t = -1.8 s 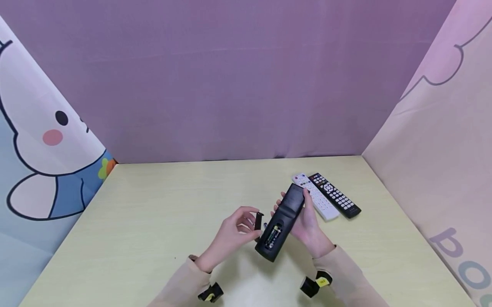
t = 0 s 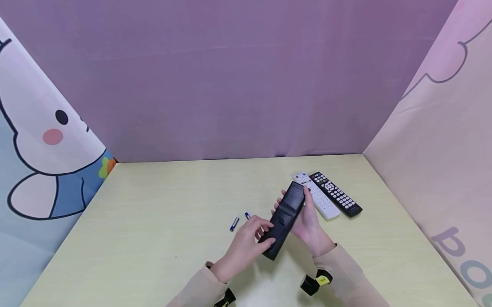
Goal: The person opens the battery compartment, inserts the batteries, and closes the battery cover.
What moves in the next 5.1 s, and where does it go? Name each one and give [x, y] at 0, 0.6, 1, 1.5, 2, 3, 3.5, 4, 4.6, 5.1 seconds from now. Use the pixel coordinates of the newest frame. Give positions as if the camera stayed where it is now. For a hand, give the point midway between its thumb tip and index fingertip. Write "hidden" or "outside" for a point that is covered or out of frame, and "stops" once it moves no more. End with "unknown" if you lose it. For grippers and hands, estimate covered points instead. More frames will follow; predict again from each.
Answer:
black remote control: [283, 220] [281, 221] [280, 222] [280, 223] [279, 223] [278, 224] [280, 221] [279, 221] [276, 219] [282, 208]
right hand: [292, 188] [290, 189] [290, 189] [289, 190] [287, 190] [286, 191] [289, 191] [288, 192] [279, 199] [281, 188]

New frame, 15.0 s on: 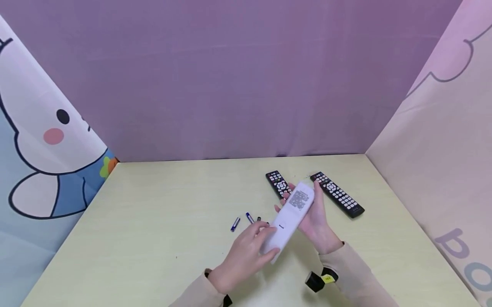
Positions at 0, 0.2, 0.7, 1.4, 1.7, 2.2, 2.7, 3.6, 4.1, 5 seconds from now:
white battery cover: [276, 237] [275, 238] [275, 239] [275, 240] [274, 239] [272, 238] [266, 235] [232, 219] [213, 217] [208, 222]
left hand: [276, 240] [278, 238] [281, 238] [282, 240] [282, 238] [276, 237] [270, 235] [234, 218] [215, 218] [210, 223]

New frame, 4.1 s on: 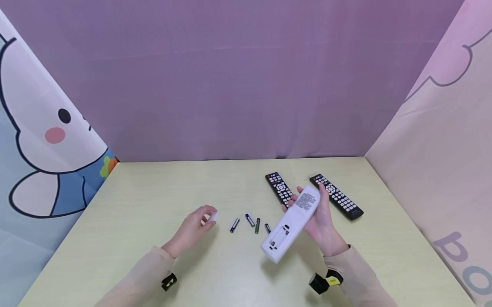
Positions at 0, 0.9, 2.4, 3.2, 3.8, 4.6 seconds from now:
white battery cover: [212, 217] [208, 222] [204, 224] stops
blue and silver battery: [234, 225] [234, 225] [234, 225] [235, 224] [238, 224] [249, 223]
left hand: [214, 219] [209, 224] [232, 222] [233, 225] [238, 226] [247, 224]

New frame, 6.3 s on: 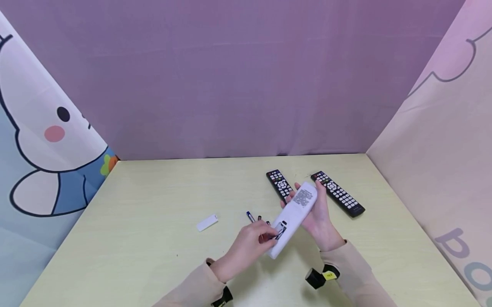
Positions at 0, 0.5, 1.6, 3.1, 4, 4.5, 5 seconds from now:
left hand: [276, 239] [274, 241] [273, 242] [264, 232] [251, 216] [251, 221] [249, 225]

